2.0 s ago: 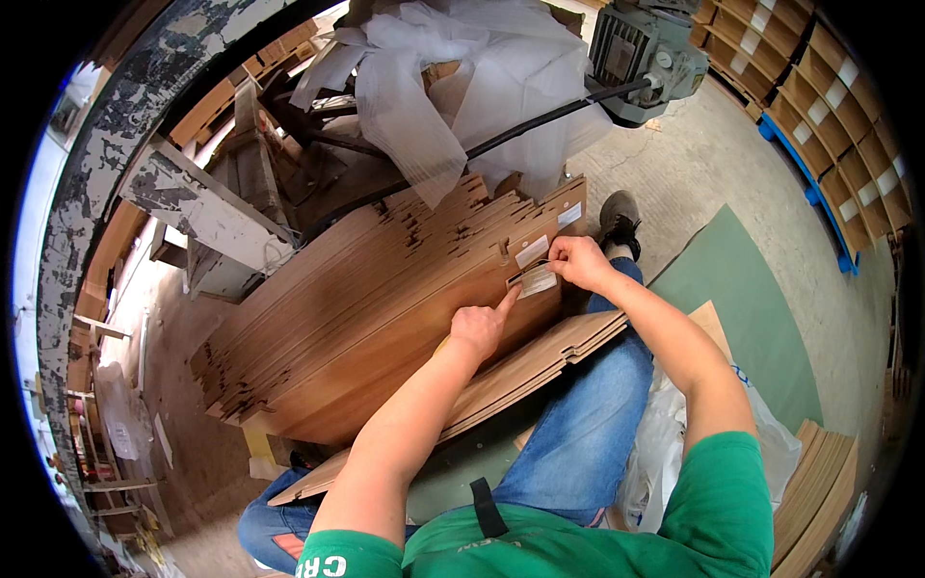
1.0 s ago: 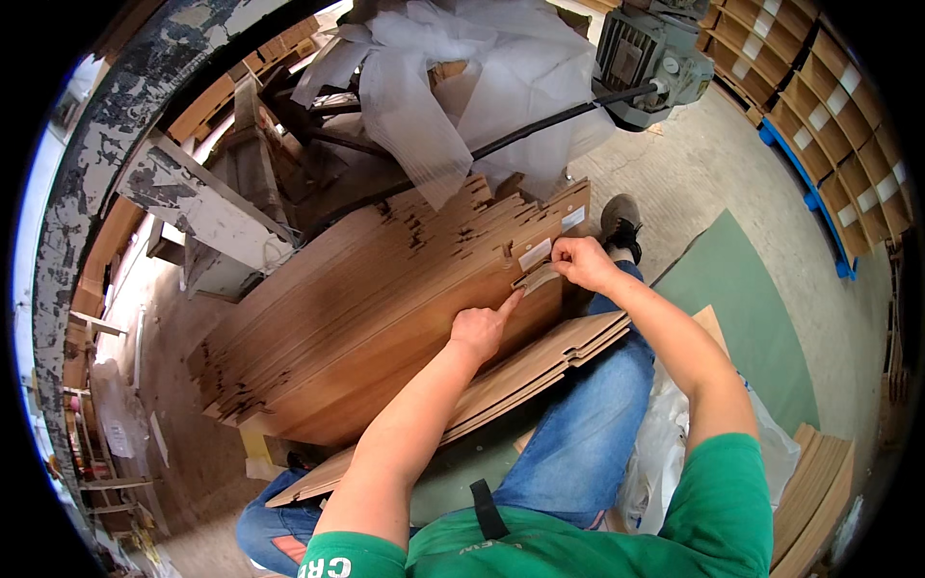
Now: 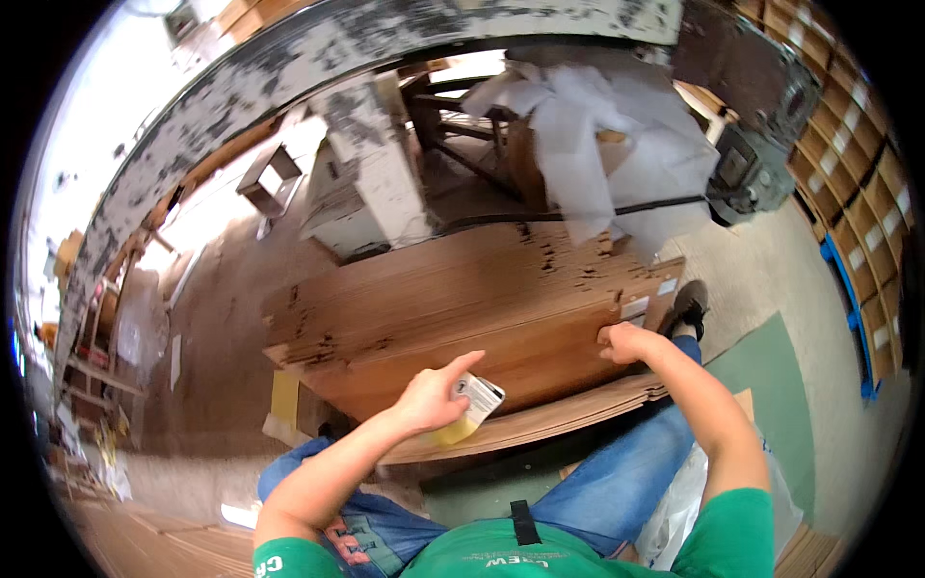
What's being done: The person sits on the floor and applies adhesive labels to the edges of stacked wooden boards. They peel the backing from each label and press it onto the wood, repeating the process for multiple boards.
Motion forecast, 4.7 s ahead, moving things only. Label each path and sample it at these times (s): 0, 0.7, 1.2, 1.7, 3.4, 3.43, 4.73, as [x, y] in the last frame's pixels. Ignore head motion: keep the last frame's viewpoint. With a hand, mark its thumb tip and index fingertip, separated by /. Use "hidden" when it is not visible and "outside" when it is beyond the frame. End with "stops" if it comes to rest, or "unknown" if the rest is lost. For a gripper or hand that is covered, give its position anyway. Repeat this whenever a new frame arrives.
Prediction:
white warning label: [627, 329] [639, 327] [630, 348] hidden hidden hidden hidden
white warning label: hidden hidden hidden hidden [531, 375] [531, 375] [642, 338]
label strip with yellow backing: [468, 407] [354, 379] [363, 370] [483, 343] [529, 393] [529, 393] [529, 377]
notched wooden board: [499, 361] [484, 376] [496, 380] [579, 403] stops
left hand: [464, 400]/[480, 354] [343, 374]/[346, 357] [343, 369]/[343, 351] [474, 368]/[466, 325] [528, 387]/[533, 361] [528, 386]/[534, 361] [558, 371]/[578, 344]
right hand: [613, 354]/[611, 344] [661, 279]/[674, 278] [662, 304]/[666, 304] [668, 343]/[674, 350] [555, 378]/[557, 362] [554, 378]/[556, 361] [638, 331]/[637, 326]

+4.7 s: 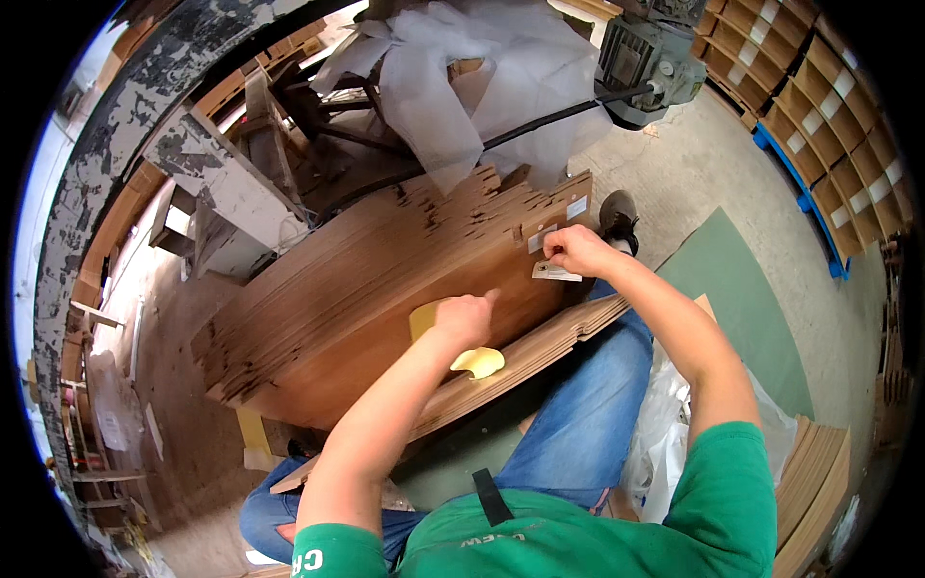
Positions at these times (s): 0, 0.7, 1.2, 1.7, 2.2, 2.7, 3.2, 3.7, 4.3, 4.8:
white warning label: [556, 270] [539, 262] stops
white warning label: hidden hidden hidden hidden hidden hidden hidden [394, 338] [408, 365] hidden
label strip with yellow backing: [451, 341] [452, 305] [444, 306] [449, 309] [443, 318] [438, 317] [408, 359] [391, 347] [400, 362] [395, 388]
left hand: [478, 326]/[494, 292] [506, 303]/[526, 267] [495, 301]/[521, 263] [498, 308]/[525, 264] [491, 316]/[518, 271] [487, 315]/[512, 272] [397, 359]/[394, 331] [397, 372]/[364, 303] [398, 370]/[395, 337] [394, 387]/[397, 348]
right hand: [556, 262]/[554, 257] [537, 261]/[535, 257] [549, 253]/[550, 249] [565, 284]/[562, 283] [569, 264]/[567, 264] [566, 273]/[560, 272] [463, 326]/[461, 322] [436, 352]/[432, 338] [425, 360]/[415, 326] [407, 386]/[412, 381]

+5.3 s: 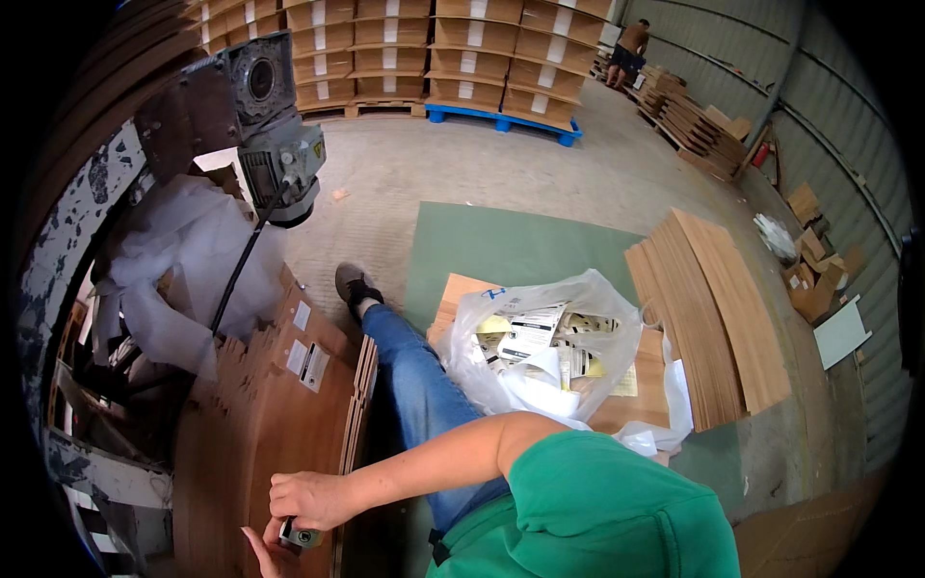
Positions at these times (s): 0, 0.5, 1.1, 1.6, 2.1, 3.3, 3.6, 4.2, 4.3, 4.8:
white warning label: [314, 367] [314, 367] [314, 367] [314, 367] [314, 367] [314, 367] [335, 372] hidden hidden hidden
white warning label: hidden hidden hidden [301, 418] [357, 361] [264, 335] [282, 345] [331, 372] [328, 373] [321, 371]
white warning label: hidden hidden [316, 527] [320, 484] [346, 486] [338, 509] [337, 522] [330, 482] hidden hidden
label strip with yellow backing: [298, 535] [288, 538] [314, 540] [317, 497] [338, 499] [308, 534] [324, 530] [277, 491] [278, 479] [288, 457]
notched wooden board: [282, 441] [282, 441] [282, 441] [282, 441] [282, 441] [272, 476] [288, 478] [313, 455] stops
left hand: [242, 526]/[290, 512] [263, 531]/[274, 518] [287, 489]/[282, 481] [296, 441]/[298, 441] [328, 458]/[317, 454] [305, 491]/[261, 444] [307, 487]/[291, 454] [308, 447]/[307, 424] [323, 429]/[321, 401] [322, 417]/[312, 379]
right hand: [299, 523]/[287, 521] [310, 558]/[312, 553] [288, 483]/[275, 477] [307, 413]/[300, 406] [360, 351]/[349, 346] [276, 325]/[273, 325] [288, 332]/[285, 332] [333, 362]/[329, 359] [329, 363]/[325, 359] [323, 358]/[324, 351]

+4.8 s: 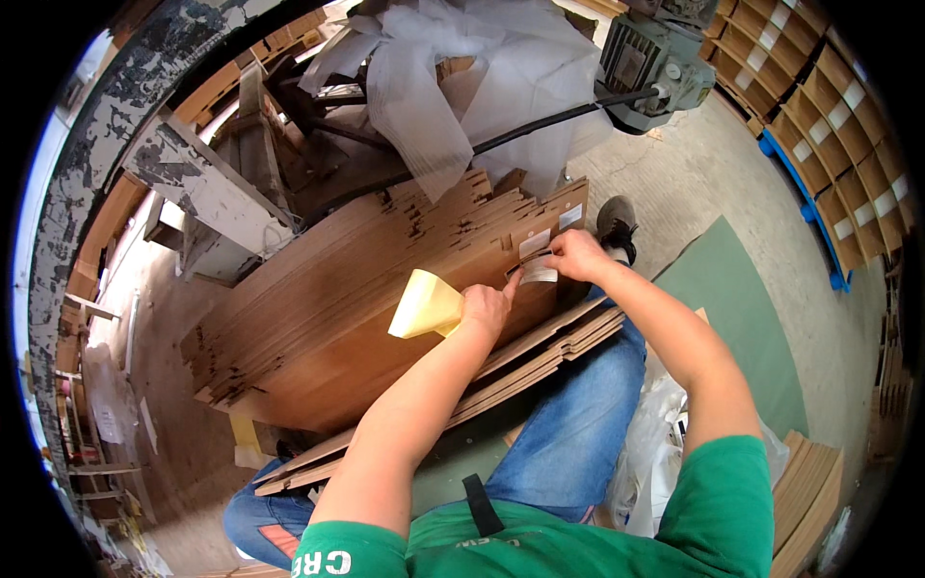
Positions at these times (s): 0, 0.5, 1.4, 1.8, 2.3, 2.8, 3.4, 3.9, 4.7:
white warning label: [533, 270] [530, 269] [575, 275] hidden hidden hidden hidden hidden hidden
white warning label: hidden hidden [288, 335] [314, 296] [339, 305] [362, 344] [440, 266] [477, 306] [531, 273]
label strip with yellow backing: [428, 306] [422, 306] [295, 395] [305, 361] [350, 361] [366, 409] [161, 481] hidden hidden
notched wooden board: [390, 354] [390, 354] [374, 383] [382, 430] stops
left hand: [494, 306]/[518, 267] [492, 311]/[512, 284] [259, 300]/[267, 289] [273, 309]/[270, 291] [324, 357]/[308, 305] [355, 385]/[331, 315] [173, 414]/[167, 399] [473, 335]/[480, 325] [520, 324]/[536, 296]
right hand: [547, 263]/[552, 257] [551, 272]/[553, 266] [598, 254]/[596, 261] [510, 290]/[503, 264] [376, 337]/[376, 337] [371, 376]/[362, 369] [439, 287]/[444, 287] [518, 303]/[526, 284] [542, 266]/[540, 260]

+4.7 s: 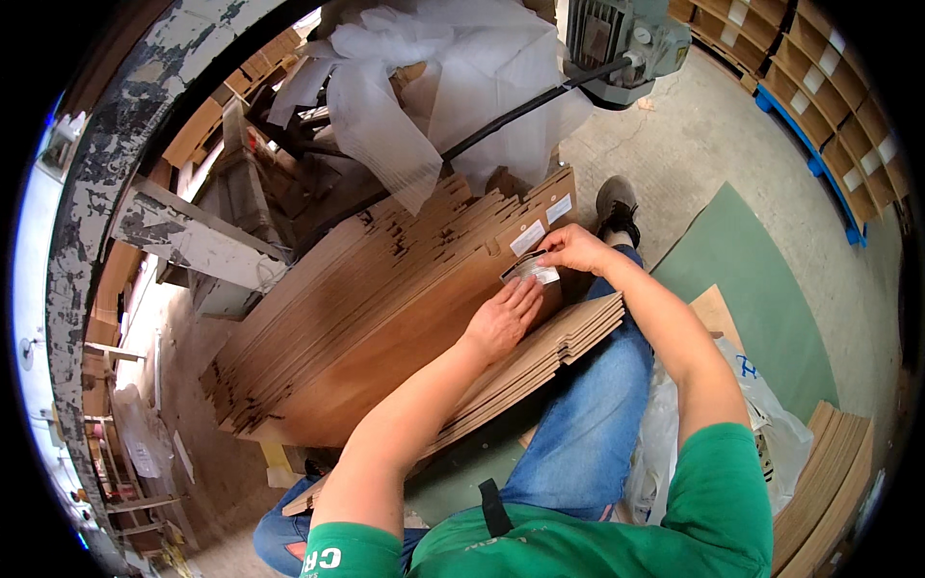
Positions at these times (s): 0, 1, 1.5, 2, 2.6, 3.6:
notched wooden board: [405, 354] [421, 334] [427, 344] [486, 369] stops
left hand: [523, 326]/[536, 296] [393, 378]/[387, 369] [356, 390]/[339, 367] [385, 424]/[393, 427] [395, 439]/[401, 433] [396, 462]/[396, 433]
right hand: [540, 264]/[538, 257] [537, 210]/[548, 212] [558, 210]/[563, 212] [720, 315]/[712, 311] [708, 429]/[748, 411] [744, 416]/[748, 414]

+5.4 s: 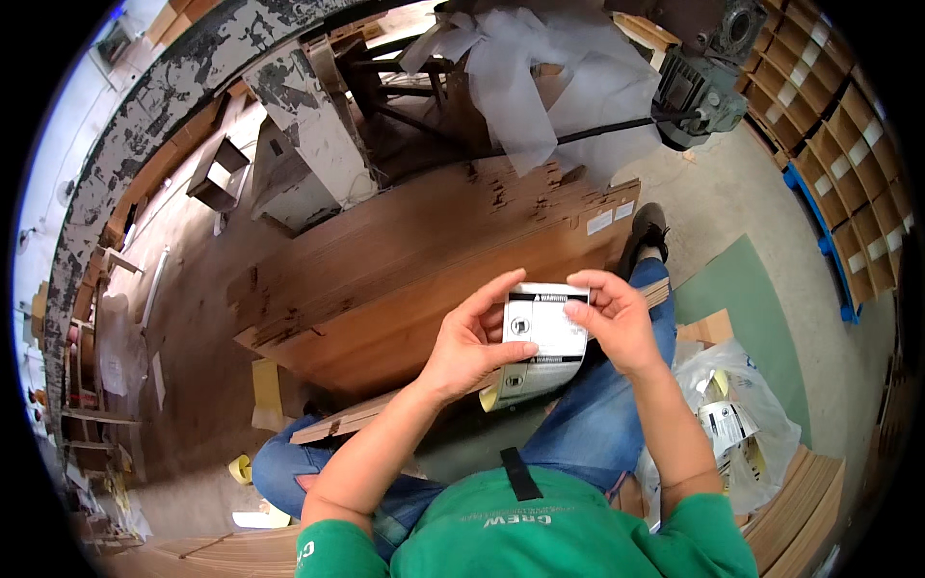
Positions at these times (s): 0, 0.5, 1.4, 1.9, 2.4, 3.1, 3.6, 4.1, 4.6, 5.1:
white warning label: [546, 322] [519, 323] [587, 227] [580, 252] [590, 268] [578, 249] [584, 249] hidden hidden hidden
label strip with yellow backing: [541, 350] [521, 368] [527, 361] [565, 344] [469, 342] [466, 313] [431, 325] [495, 222] [530, 257] [533, 286]
notched wooden board: [419, 321] [419, 321] [419, 321] [419, 321] [419, 321] [419, 321] [521, 276] [528, 334] stops
left hand: [533, 350]/[524, 275] [517, 350]/[516, 294] [522, 344]/[540, 290] [565, 320]/[576, 272] [514, 291]/[526, 271] [528, 289]/[559, 258] [433, 294]/[448, 252] [490, 253]/[479, 208] [536, 264]/[532, 229] [523, 251]/[548, 260]
right hand: [574, 303]/[572, 277] [542, 345]/[535, 323] [602, 239]/[603, 237] [605, 245]/[604, 242] [607, 261]/[604, 255] [605, 233]/[619, 232] [604, 210]/[610, 217] [611, 243]/[610, 239] [562, 259]/[565, 220] [567, 277]/[569, 262]

